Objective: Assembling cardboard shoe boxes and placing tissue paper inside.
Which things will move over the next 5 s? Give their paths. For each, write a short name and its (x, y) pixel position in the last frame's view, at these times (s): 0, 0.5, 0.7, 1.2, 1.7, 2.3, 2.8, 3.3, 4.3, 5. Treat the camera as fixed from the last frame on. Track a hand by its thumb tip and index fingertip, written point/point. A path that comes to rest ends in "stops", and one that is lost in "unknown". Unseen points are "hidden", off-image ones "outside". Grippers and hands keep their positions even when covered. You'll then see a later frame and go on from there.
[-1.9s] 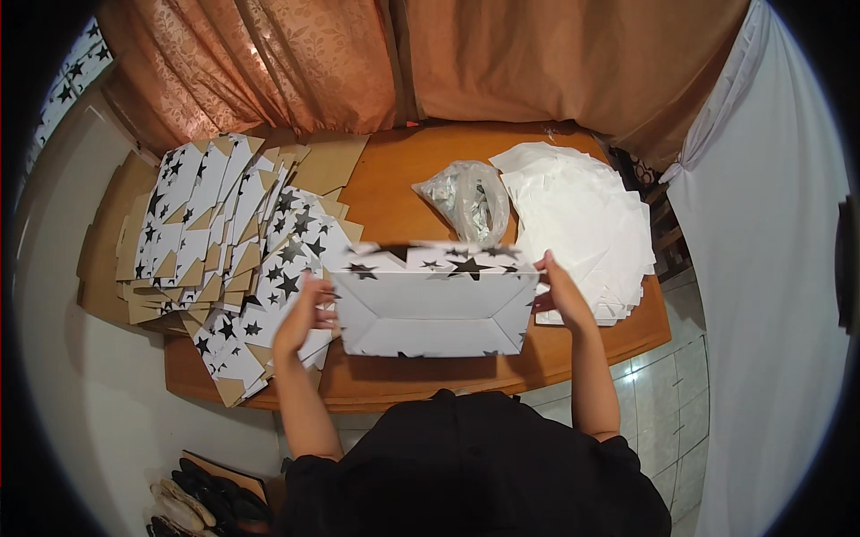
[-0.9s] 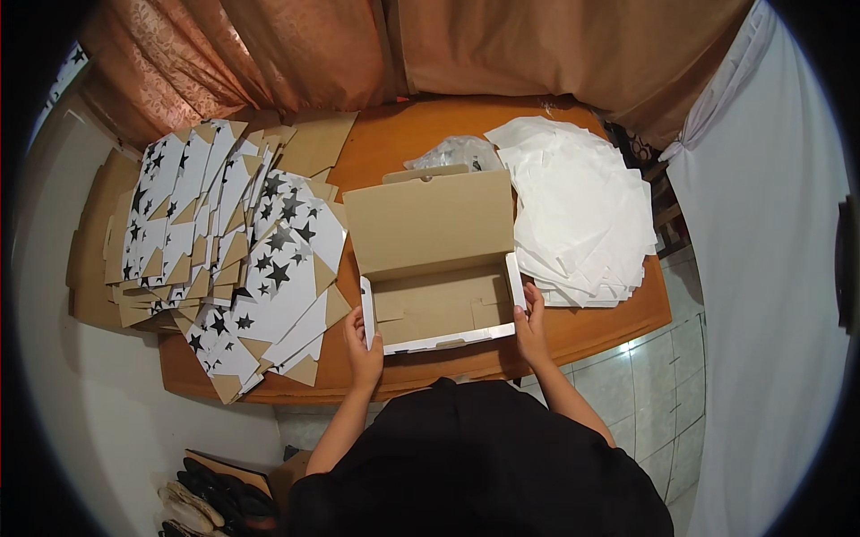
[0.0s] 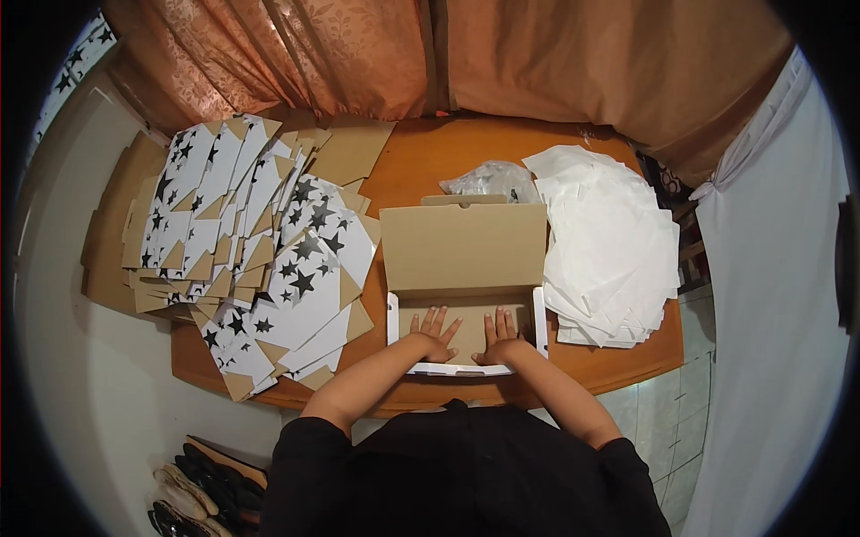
star-patterned cardboard shoe box: (465, 303) (466, 303) (466, 300) (464, 293) (466, 306) (454, 297) (446, 237) stops
white tissue paper sheet: (611, 255) (611, 255) (611, 255) (611, 255) (611, 255) (610, 253) (593, 263) (601, 285) (478, 320) (427, 372)
left hand: (458, 352)/(460, 320) (463, 362)/(461, 319) (465, 363)/(462, 318) (476, 323)/(474, 302) (472, 368)/(479, 355) (463, 353)/(467, 336) (501, 339)/(506, 318) (581, 309)/(565, 279) (401, 292)/(408, 279) (313, 346)/(307, 300)
right hand: (471, 360)/(489, 316) (474, 358)/(483, 310) (473, 359)/(473, 312) (492, 314)/(490, 294) (571, 320)/(584, 297) (583, 304)/(586, 302) (600, 289)/(602, 290) (569, 336)/(578, 341) (560, 339)/(597, 308) (475, 370)/(475, 368)

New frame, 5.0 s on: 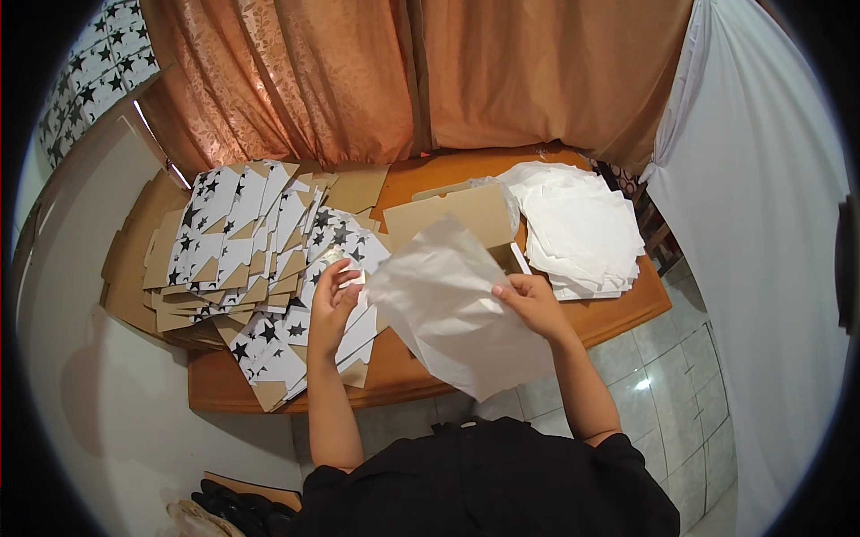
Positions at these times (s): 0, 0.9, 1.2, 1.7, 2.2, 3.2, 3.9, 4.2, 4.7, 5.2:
star-patterned cardboard shoe box: (470, 215) (470, 215) (470, 215) (470, 215) (501, 219) (455, 273) (450, 281) stops
white tissue paper sheet: (457, 306) (466, 320) (462, 281) (462, 285) (467, 284) (463, 295) (460, 293) (456, 294) (453, 299) (454, 303)
left hand: (366, 292)/(352, 269) (412, 316)/(408, 316) (410, 290)/(404, 292) (408, 286)/(397, 276) (474, 300)/(487, 284) (443, 296)/(446, 292) (438, 323)/(433, 272) (435, 321)/(420, 269) (423, 310)/(426, 303) (420, 328)/(423, 323)
right hand: (494, 289)/(493, 298) (514, 298)/(521, 301) (501, 262)/(508, 265) (492, 261)/(503, 253) (517, 283)/(519, 265) (517, 304)/(516, 285) (483, 306)/(483, 269) (481, 314)/(479, 300) (478, 284)/(483, 287) (487, 301)/(483, 295)

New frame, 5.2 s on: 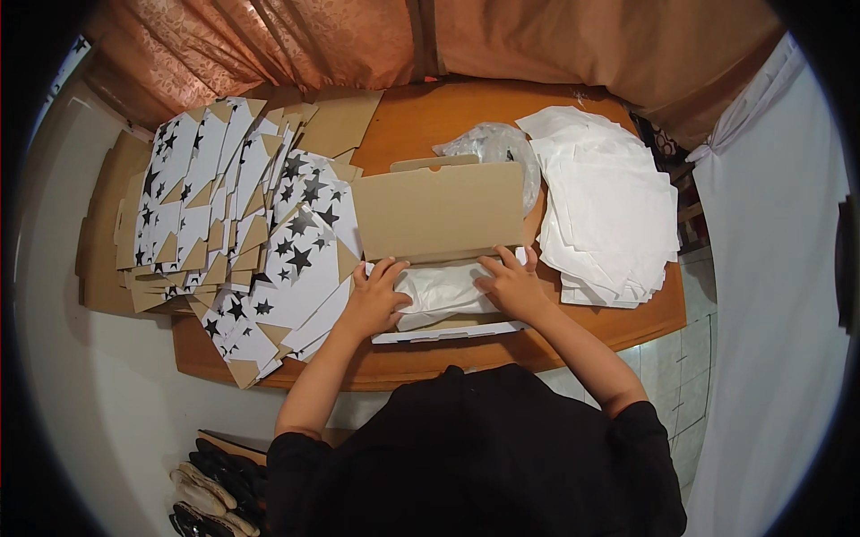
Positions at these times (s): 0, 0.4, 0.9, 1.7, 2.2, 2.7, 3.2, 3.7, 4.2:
small silica gel packet: hidden hidden hidden hidden (497, 223) (443, 310) stops
left hand: (400, 315)/(404, 309) (443, 316)/(453, 295) (438, 325)/(444, 310) (438, 325)/(440, 311) (435, 321)/(437, 290) (433, 318)/(420, 271) (390, 327)/(370, 301) (401, 341)/(387, 328) (405, 339)/(395, 327)
right hand: (484, 290)/(480, 281) (479, 307)/(481, 290) (493, 211)/(507, 192) (511, 196)/(514, 196) (509, 224)/(511, 222) (455, 300)/(460, 297) (478, 236)/(486, 211) (493, 195)/(519, 174) (505, 197)/(523, 182)

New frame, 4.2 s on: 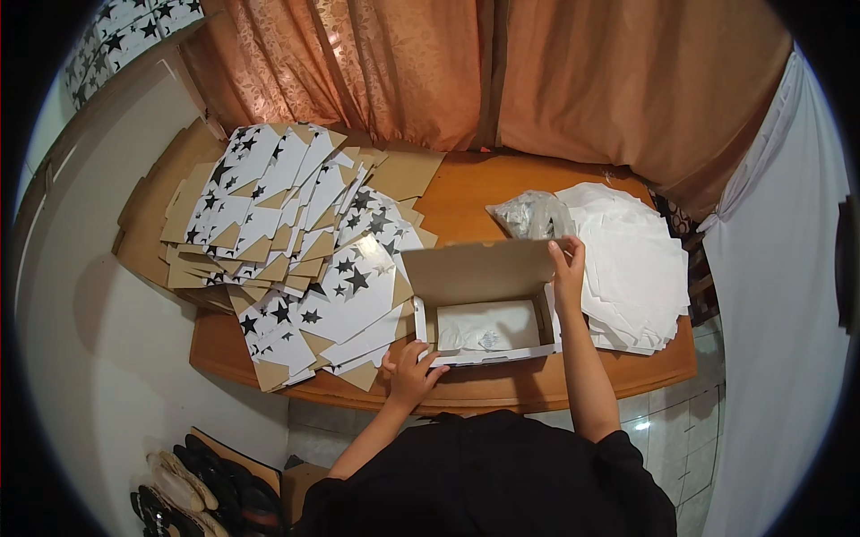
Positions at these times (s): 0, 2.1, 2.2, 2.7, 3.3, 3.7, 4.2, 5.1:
left hand: (445, 368)/(437, 356) (470, 360)/(469, 359) (471, 360)/(470, 360) (465, 345)/(467, 332) (457, 331)/(460, 318) stops
right hand: (550, 245)/(563, 237) (522, 353)/(543, 331) (522, 354)/(542, 332) (522, 355)/(540, 333) (524, 354)/(544, 333) (530, 354)/(545, 333) (533, 343)/(542, 323) (500, 343)/(496, 335)

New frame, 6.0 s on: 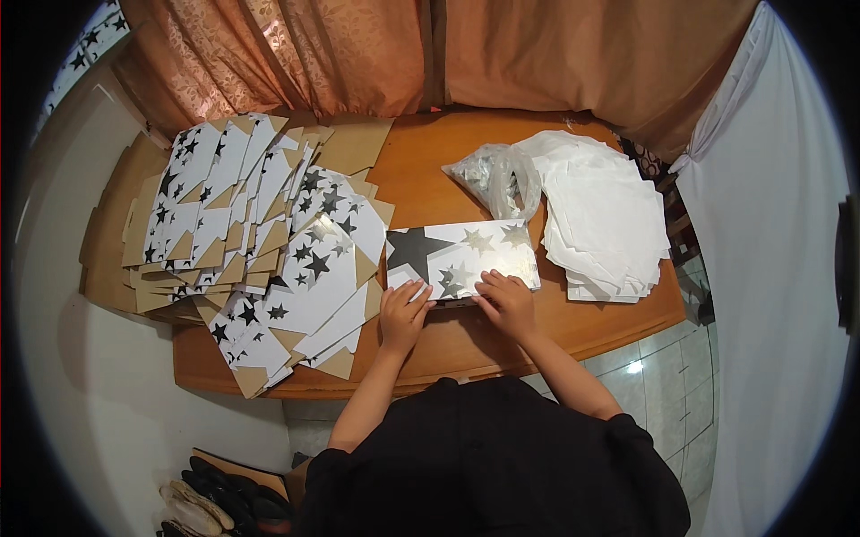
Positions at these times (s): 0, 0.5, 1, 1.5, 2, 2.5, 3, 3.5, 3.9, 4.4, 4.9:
star-patterned cardboard shoe box: (462, 262) (461, 275) (400, 284) (311, 379) (68, 253) hidden hidden hidden hidden hidden hidden
left hand: (431, 304)/(429, 289) (404, 299)/(383, 280) (317, 332)/(315, 317) (234, 443)/(230, 416) unknown
right hand: (479, 299)/(483, 282) (515, 322)/(542, 288) (490, 321)/(506, 287) (423, 398)/(470, 412) (226, 320)/(254, 134) unknown

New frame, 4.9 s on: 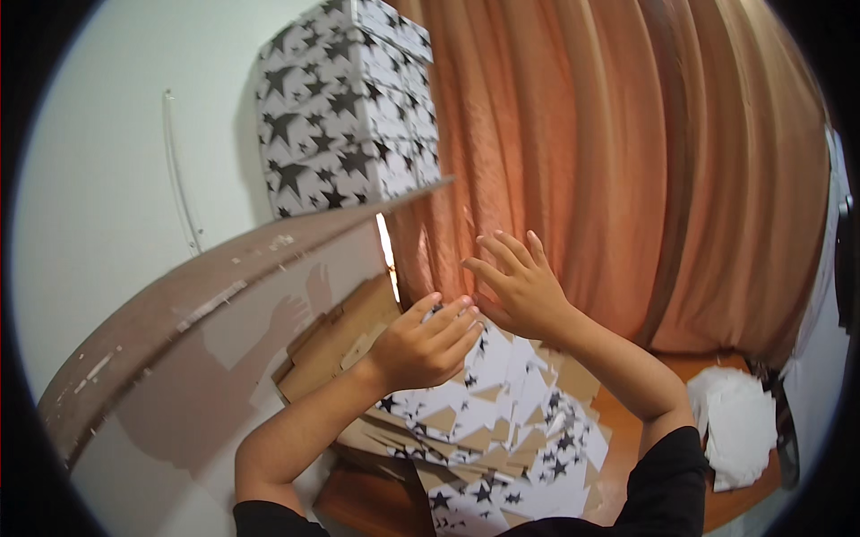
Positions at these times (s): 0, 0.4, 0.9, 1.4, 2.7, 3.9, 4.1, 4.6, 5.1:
star-patterned cardboard shoe box: (418, 368) (418, 368) (418, 368) (420, 374) (449, 371) (669, 484) (668, 500) (657, 499) (654, 474)
left hand: (461, 350)/(472, 330) (479, 472)/(479, 446) (456, 440)/(461, 426) (454, 448)/(450, 416) (358, 395)/(354, 381) (592, 455)/(592, 446) (611, 464)/(613, 461) (603, 448)/(608, 456) (594, 437)/(602, 443)
right hand: (484, 298)/(474, 265) (523, 448)/(526, 425) (500, 493)/(500, 471) (507, 496)/(509, 477) (481, 487)/(488, 453) (708, 483)/(704, 474) (710, 486)/(705, 477) (710, 478)/(705, 469) (711, 458)/(705, 450)

